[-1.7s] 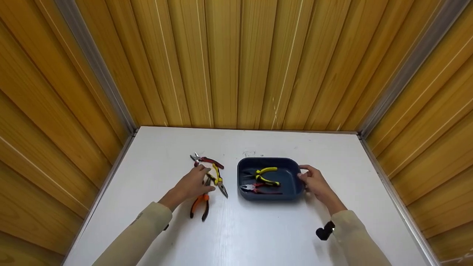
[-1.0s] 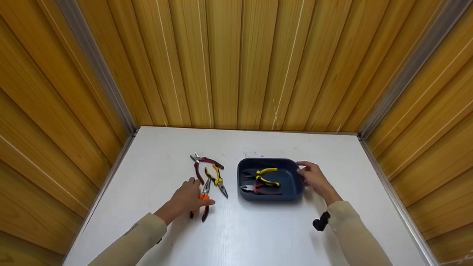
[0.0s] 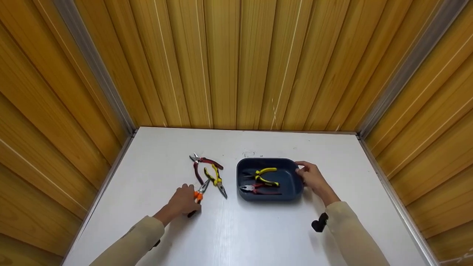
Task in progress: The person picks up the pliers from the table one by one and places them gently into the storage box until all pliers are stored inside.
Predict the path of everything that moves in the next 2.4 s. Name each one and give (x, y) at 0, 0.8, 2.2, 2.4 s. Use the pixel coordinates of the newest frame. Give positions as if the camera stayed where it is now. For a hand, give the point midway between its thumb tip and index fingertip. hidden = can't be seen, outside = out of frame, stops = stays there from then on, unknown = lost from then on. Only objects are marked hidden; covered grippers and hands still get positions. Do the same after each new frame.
orange-handled long-nose pliers: (197, 197) (197, 193) (224, 172) (232, 168)
left hand: (200, 203) (203, 197) (229, 177) (236, 173)

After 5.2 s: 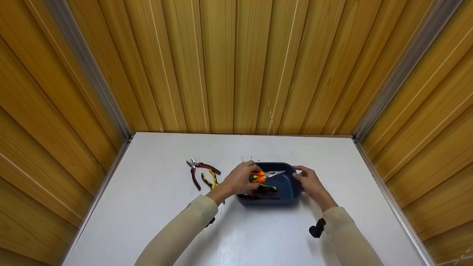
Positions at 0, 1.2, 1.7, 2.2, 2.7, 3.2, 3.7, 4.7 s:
orange-handled long-nose pliers: (261, 177) (260, 191) stops
left hand: (265, 181) (264, 194) (263, 194) (263, 194) (264, 194) (263, 192) (261, 190) (239, 181)

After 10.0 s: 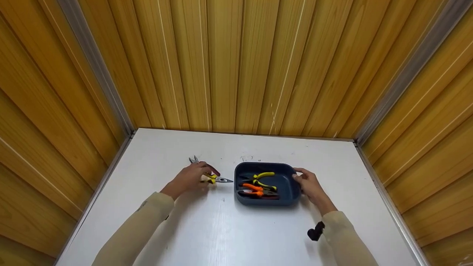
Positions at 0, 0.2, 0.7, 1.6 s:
yellow-handled long-nose pliers: (214, 179) (214, 177) (214, 174) (219, 171)

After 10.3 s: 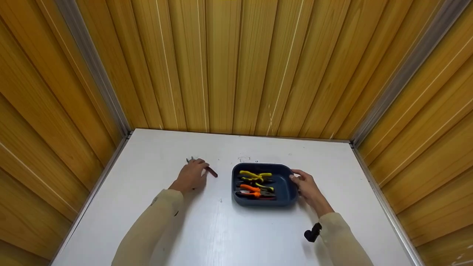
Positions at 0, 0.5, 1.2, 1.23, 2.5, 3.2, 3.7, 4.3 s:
red-handled cutting pliers: (202, 167) (202, 167) (202, 175) (202, 175) (203, 178) stops
left hand: (211, 172) (206, 173) (205, 177) (206, 178) (210, 184) stops

